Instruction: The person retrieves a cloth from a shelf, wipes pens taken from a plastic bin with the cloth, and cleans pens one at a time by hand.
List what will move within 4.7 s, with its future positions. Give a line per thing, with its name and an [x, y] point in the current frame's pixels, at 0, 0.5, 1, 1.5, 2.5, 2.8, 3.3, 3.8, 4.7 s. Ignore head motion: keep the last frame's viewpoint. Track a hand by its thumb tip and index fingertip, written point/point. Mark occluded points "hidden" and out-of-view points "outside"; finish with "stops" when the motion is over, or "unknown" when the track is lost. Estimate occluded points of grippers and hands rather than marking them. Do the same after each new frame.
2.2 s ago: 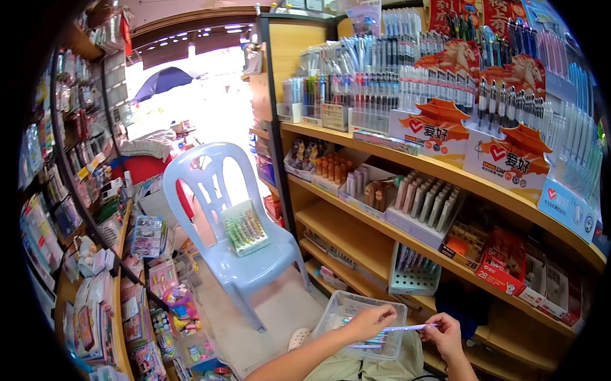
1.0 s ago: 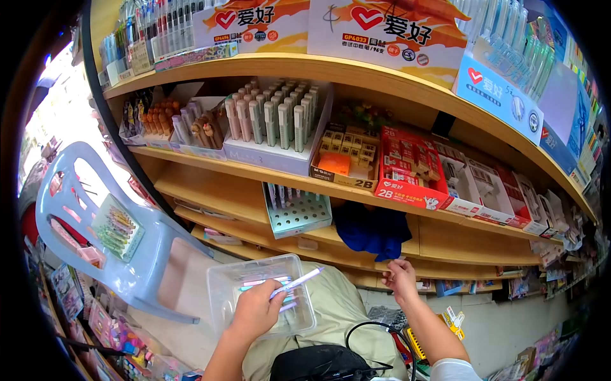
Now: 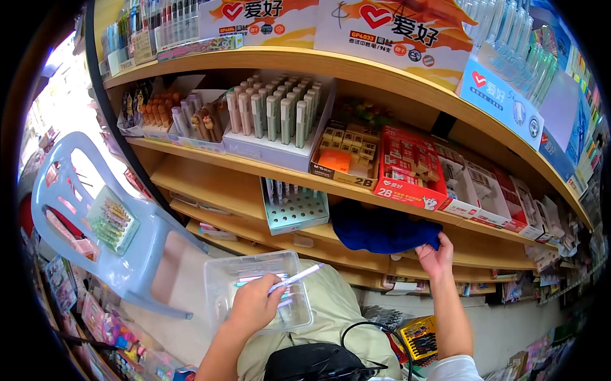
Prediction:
white and lilac pen: [295, 278] [299, 280] [311, 277] [327, 284] [335, 257] [333, 260] [329, 266] [327, 257] [332, 260]
dark blue cloth: [384, 231] [382, 227] [382, 231] [376, 235] [362, 234] [358, 235] [352, 236] [346, 242] [347, 242]
left hand: [284, 289]/[278, 285] [287, 290]/[282, 286] [296, 290]/[291, 286] [312, 302]/[309, 304] [321, 277]/[323, 285] [326, 278]/[319, 278] [326, 282]/[319, 277] [315, 284]/[312, 274] [319, 284]/[312, 274]
right hand: [439, 229]/[430, 222] [435, 232]/[424, 219] [424, 223]/[410, 216] [385, 240]/[381, 230] [346, 253]/[346, 256] [334, 255]/[337, 257] [341, 244]/[337, 250] [319, 271]/[315, 264] [346, 248]/[335, 246]

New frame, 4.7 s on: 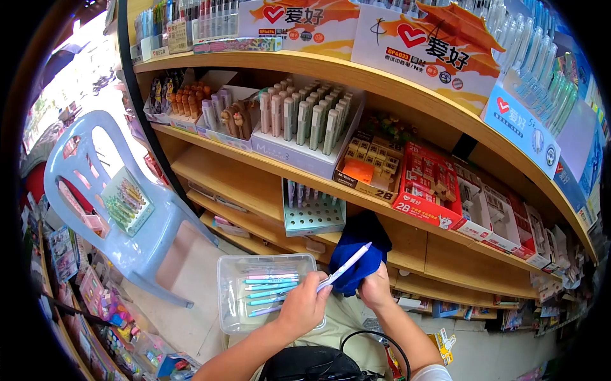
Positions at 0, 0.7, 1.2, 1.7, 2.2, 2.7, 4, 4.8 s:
left hand: [329, 288]/[324, 279] [324, 281]/[323, 275] [322, 285]/[320, 278] [324, 284]/[321, 275] [324, 287]/[321, 278] [326, 284]/[325, 281] [320, 278]/[327, 288] [321, 278]/[328, 289]
right hand: [360, 257]/[349, 254] [336, 270]/[332, 262] [339, 259]/[335, 257] [333, 274]/[331, 263] [328, 274]/[323, 266] [351, 251]/[347, 247] [342, 256]/[334, 250] [354, 252]/[344, 245]

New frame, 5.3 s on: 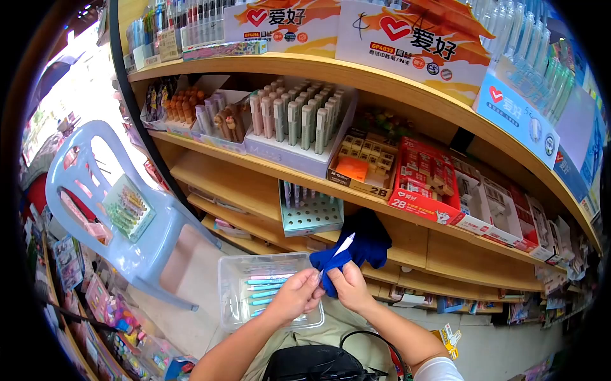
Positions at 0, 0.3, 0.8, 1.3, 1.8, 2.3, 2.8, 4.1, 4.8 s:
left hand: [318, 275]/[324, 286] [318, 276]/[321, 281] [319, 276]/[319, 278] [321, 280]/[316, 280] [317, 283]/[313, 280] [315, 284]/[313, 282] [315, 282]/[311, 279] [316, 280]/[317, 283] [312, 275]/[314, 277]
right hand: [327, 268]/[322, 261] [331, 275]/[330, 257] [354, 249]/[344, 240] [348, 242]/[339, 237] [337, 250]/[331, 248] [329, 260]/[324, 254] [335, 254]/[327, 247] [334, 252]/[327, 243] [329, 263]/[323, 254]

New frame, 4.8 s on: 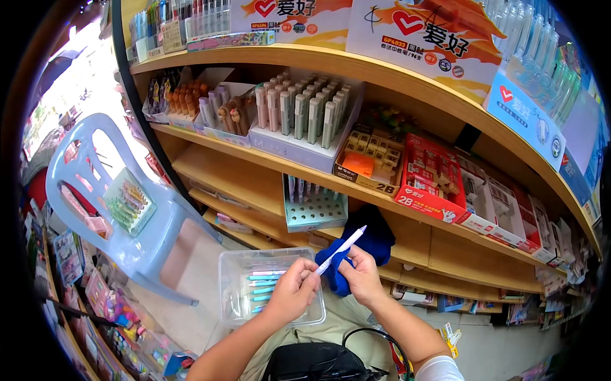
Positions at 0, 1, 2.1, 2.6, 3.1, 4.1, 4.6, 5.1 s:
right hand: [334, 260]/[328, 250] [340, 252]/[334, 244] [341, 249]/[333, 245] [323, 270]/[316, 261] [344, 250]/[337, 243] [352, 246]/[343, 241] [326, 268]/[321, 260] [344, 251]/[335, 244]

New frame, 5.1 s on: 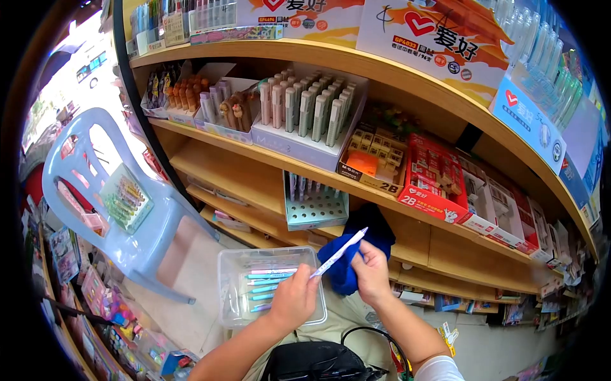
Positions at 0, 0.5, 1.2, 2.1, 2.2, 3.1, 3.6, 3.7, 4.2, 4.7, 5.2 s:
left hand: [316, 278]/[314, 276] [320, 284]/[317, 279] [318, 278]/[316, 271] [320, 285]/[317, 277] [320, 283]/[317, 277] [324, 284]/[321, 278] [321, 282]/[318, 279] [323, 283]/[320, 280] [325, 286]/[322, 280] [321, 286]/[331, 292] [322, 288]/[319, 285]
right hand: [347, 251]/[339, 244] [351, 248]/[342, 245] [333, 266]/[326, 253] [353, 252]/[343, 245] [336, 263]/[331, 255] [330, 268]/[323, 261] [341, 259]/[333, 250] [349, 250]/[342, 241] [351, 251]/[344, 245] [352, 254]/[340, 245] [347, 255]/[340, 247]

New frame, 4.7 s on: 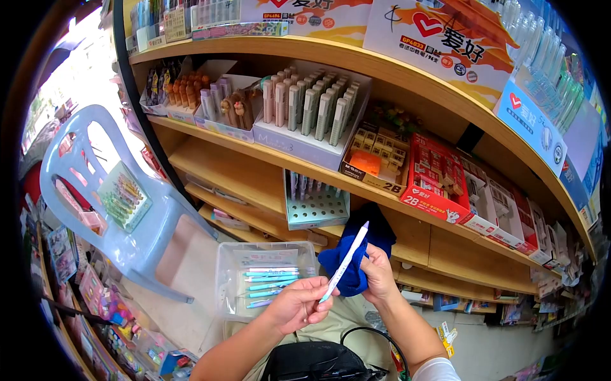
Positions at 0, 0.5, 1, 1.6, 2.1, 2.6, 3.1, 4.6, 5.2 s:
white and lilac pen: [346, 261] [344, 261] [337, 263] [336, 256] [317, 263] [309, 260] [266, 239] [276, 281] [274, 276]
clear plastic bin of pens: [266, 281] [266, 281] [266, 281] [266, 281] [266, 281] [280, 285] [299, 314] stops
left hand: [324, 287]/[334, 292] [324, 288]/[322, 285] [320, 285]/[334, 291] [316, 280]/[328, 288] [313, 275]/[327, 279] [310, 277]/[323, 283] [272, 265]/[282, 267] [285, 285]/[281, 275] [278, 273]/[270, 278]
right hand: [356, 255]/[343, 245] [350, 255]/[342, 247] [344, 255]/[335, 247] [344, 244]/[338, 244] [324, 272]/[330, 272] [329, 281]/[337, 273] [338, 286]/[343, 278] [320, 278]/[312, 270] [318, 286]/[320, 279]

